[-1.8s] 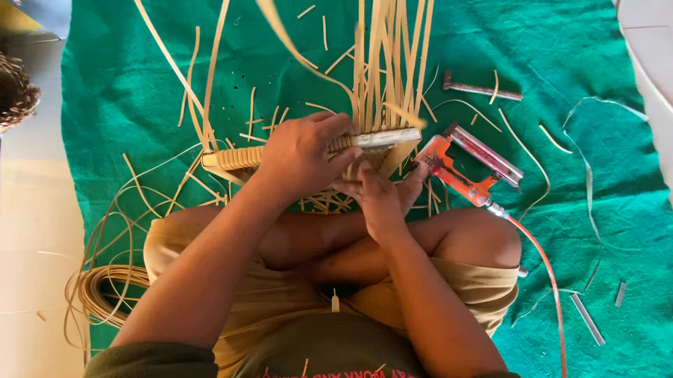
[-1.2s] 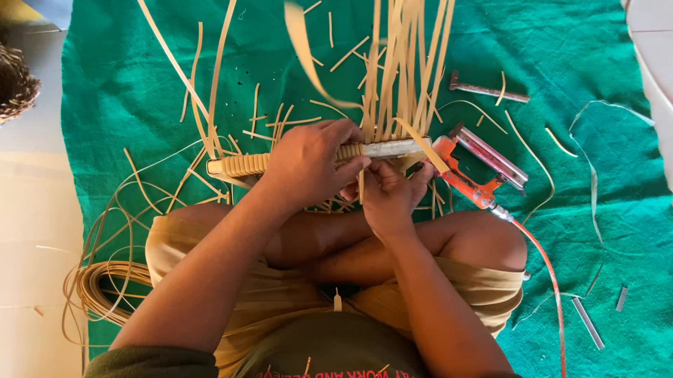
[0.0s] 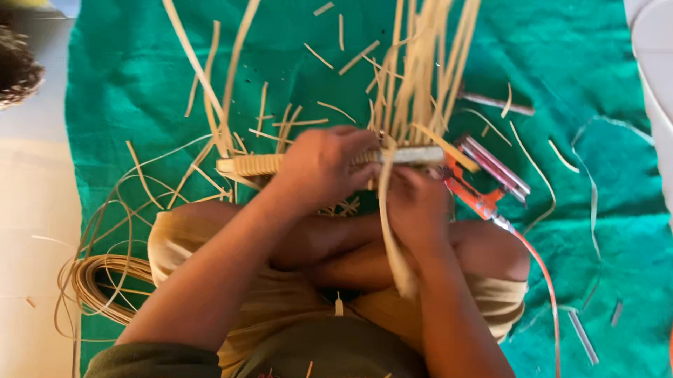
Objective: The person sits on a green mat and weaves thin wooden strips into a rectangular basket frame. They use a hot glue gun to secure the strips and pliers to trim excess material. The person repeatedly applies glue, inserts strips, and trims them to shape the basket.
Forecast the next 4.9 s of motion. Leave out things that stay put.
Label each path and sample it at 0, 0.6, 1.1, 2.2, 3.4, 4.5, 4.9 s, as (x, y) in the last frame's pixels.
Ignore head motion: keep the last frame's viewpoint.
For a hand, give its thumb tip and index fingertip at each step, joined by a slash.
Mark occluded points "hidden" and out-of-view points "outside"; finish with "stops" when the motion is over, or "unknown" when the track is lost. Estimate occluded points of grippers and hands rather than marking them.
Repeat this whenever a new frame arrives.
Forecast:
woven rectangular basket frame: (330, 166) (326, 160) (318, 155) (330, 154) (329, 170) (320, 186) (315, 188)
orange pneumatic staple gun: (482, 185) (482, 185) (482, 185) (482, 185) (483, 155) (437, 202) (432, 187)
left hand: (376, 168)/(378, 146) (371, 154)/(374, 137) (369, 151)/(375, 127) (370, 176)/(361, 176) (382, 173)/(380, 195) (384, 201)/(379, 222) (380, 201)/(371, 229)
right hand: (385, 167)/(374, 178) (382, 132)/(381, 131) (384, 136)/(373, 135) (395, 159)/(395, 195) (470, 176)/(488, 153) (436, 228)/(429, 188) (437, 217)/(428, 174)

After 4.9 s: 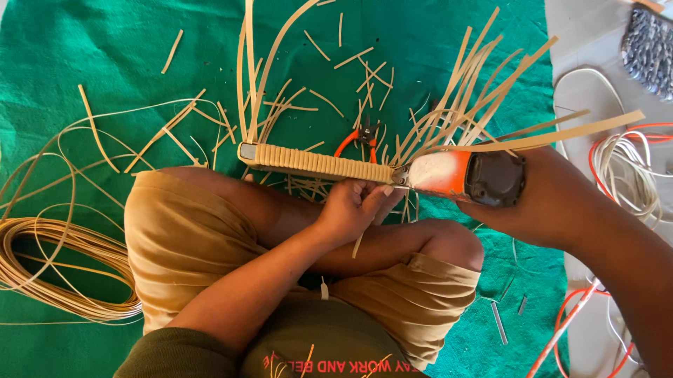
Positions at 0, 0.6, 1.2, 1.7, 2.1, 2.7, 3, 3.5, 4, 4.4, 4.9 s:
woven rectangular basket frame: (326, 168) (326, 158) (332, 159) (339, 153) (326, 146) (336, 140) (338, 138) (351, 153) (350, 152) (342, 146) (349, 144)
orange pneumatic staple gun: (461, 175) (474, 174) (490, 181) (460, 182) (471, 185) stops
orange-handled pliers: (362, 140) (362, 140) (362, 140) (362, 140) (362, 140) (427, 141) (461, 142) (379, 234) (375, 233) (502, 193) (420, 188)
left hand: (387, 187)/(376, 213) (385, 181)/(375, 199) (365, 149)/(374, 160) (360, 147)/(372, 171) (367, 178)/(376, 145) (370, 150)/(355, 135) (375, 173)/(367, 125) (406, 152)/(385, 149) (395, 126)/(378, 133) (390, 153)/(383, 139) (385, 154)/(386, 154)
right hand: (457, 202)/(450, 166) (466, 203)/(464, 167) (486, 202)/(495, 199) (437, 186)/(434, 167) (395, 178)/(386, 166) (386, 115)/(383, 133) (479, 126)/(452, 138) (402, 216)/(365, 212) (396, 204)/(360, 206) (485, 196)/(483, 172) (411, 193)/(425, 182)

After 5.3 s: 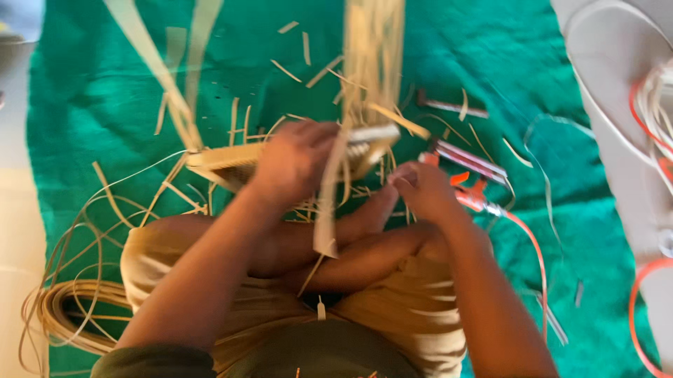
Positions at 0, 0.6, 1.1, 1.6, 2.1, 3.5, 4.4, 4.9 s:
woven rectangular basket frame: (292, 155) (296, 182) (291, 174) (300, 155) (301, 153) (301, 164) (295, 163) (295, 149)
left hand: (337, 152)/(336, 149) (349, 184)/(330, 178) (336, 173)/(335, 173) (330, 154)/(328, 144) (348, 147)/(337, 134) (349, 163)/(357, 129) (345, 158)/(346, 111) (342, 142)/(338, 125)
right hand: (397, 181)/(399, 173) (369, 180)/(340, 172) (352, 160)/(338, 194) (353, 175)/(340, 210) (347, 167)/(335, 192) (351, 163)/(340, 173) (364, 134)/(358, 138) (369, 167)/(358, 171)

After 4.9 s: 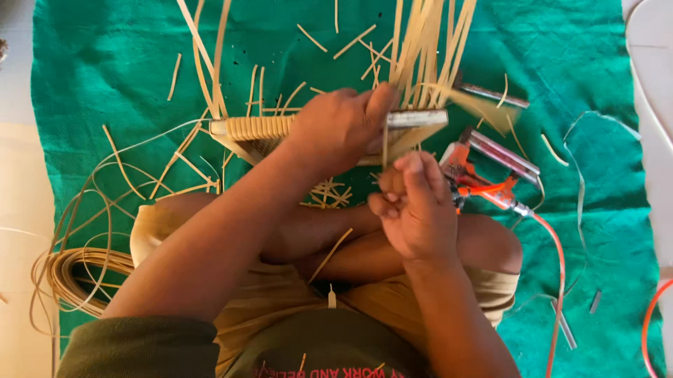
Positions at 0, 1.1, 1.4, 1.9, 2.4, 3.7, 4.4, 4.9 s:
woven rectangular basket frame: (329, 131) (325, 150) (319, 152) (353, 156) (333, 158) (302, 162) (317, 156) (320, 157)
orange pneumatic staple gun: (486, 175) (486, 175) (486, 175) (519, 167) (565, 167) (413, 162) (537, 163) (514, 179)
orange-handled pliers: (473, 191) (477, 202) (493, 197) hidden hidden hidden hidden hidden
left hand: (380, 127)/(379, 107) (384, 146)/(386, 172) (379, 158)/(379, 177) (385, 162)/(374, 195) (391, 169)/(383, 192) (382, 172)/(364, 198) (378, 163)/(386, 170) (338, 148)/(360, 160)
right hand: (411, 159)/(398, 162) (461, 170)/(458, 163) (476, 199)/(472, 196) (469, 187)/(473, 170) (519, 193)/(518, 182) (462, 186)/(453, 146) (528, 192)/(559, 176) (484, 191)/(481, 162)

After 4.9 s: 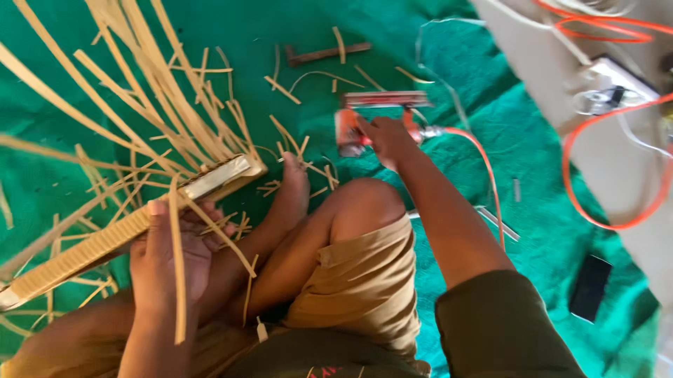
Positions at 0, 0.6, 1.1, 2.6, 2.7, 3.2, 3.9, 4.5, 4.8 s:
woven rectangular basket frame: (131, 229) (138, 228) (125, 211) (115, 220) (124, 217) (116, 195) (129, 209) (129, 225) (121, 185)
orange-handled pliers: hidden hidden (423, 163) (282, 197) (286, 172) (269, 160) (229, 173) (143, 199) (143, 199)
left hand: (150, 207)/(185, 203) (185, 207)/(174, 189) (208, 199)/(154, 176) (182, 202)/(153, 173) (178, 197)/(161, 172) (153, 173)/(146, 155) (204, 182)/(175, 175) (195, 180)/(196, 189) (187, 150)/(189, 143)
right hand: (372, 142)/(354, 119) (370, 184)/(366, 185) (417, 177)/(425, 170) (287, 174)/(271, 174) (277, 153)/(272, 157) (271, 141)/(291, 127) (171, 206)/(173, 214) (115, 138)/(116, 178) (168, 163)/(175, 202)

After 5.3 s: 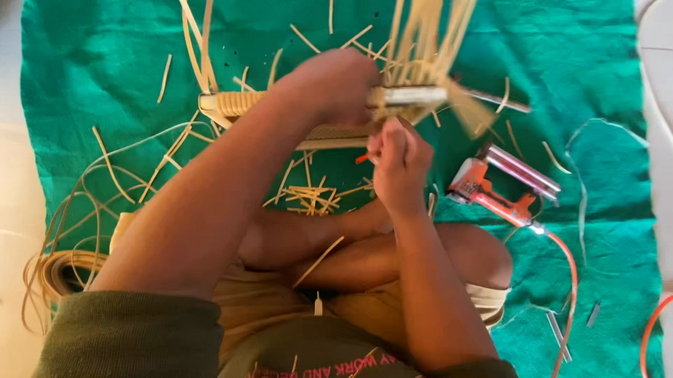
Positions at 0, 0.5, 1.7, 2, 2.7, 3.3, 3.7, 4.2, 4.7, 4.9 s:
woven rectangular basket frame: (323, 113) (320, 139) (270, 141) (266, 143) (271, 147) (269, 161) (265, 155) (250, 150) stops
left hand: (366, 125)/(365, 109) (372, 138)/(358, 123) (325, 133)/(322, 120) (323, 129)/(324, 118) (321, 143)/(315, 113) (321, 156)/(318, 134) (323, 154)/(322, 136) (319, 140)/(328, 119) (321, 139)/(323, 114) (321, 130)/(313, 116)
right hand: (394, 138)/(380, 168) (380, 140)/(365, 168) (337, 173)/(331, 176) (329, 176)/(318, 182) (324, 178)/(317, 177) (330, 160)/(322, 177) (347, 157)/(345, 161) (336, 219)/(328, 208) (325, 166)/(318, 166) (342, 125)/(316, 149)

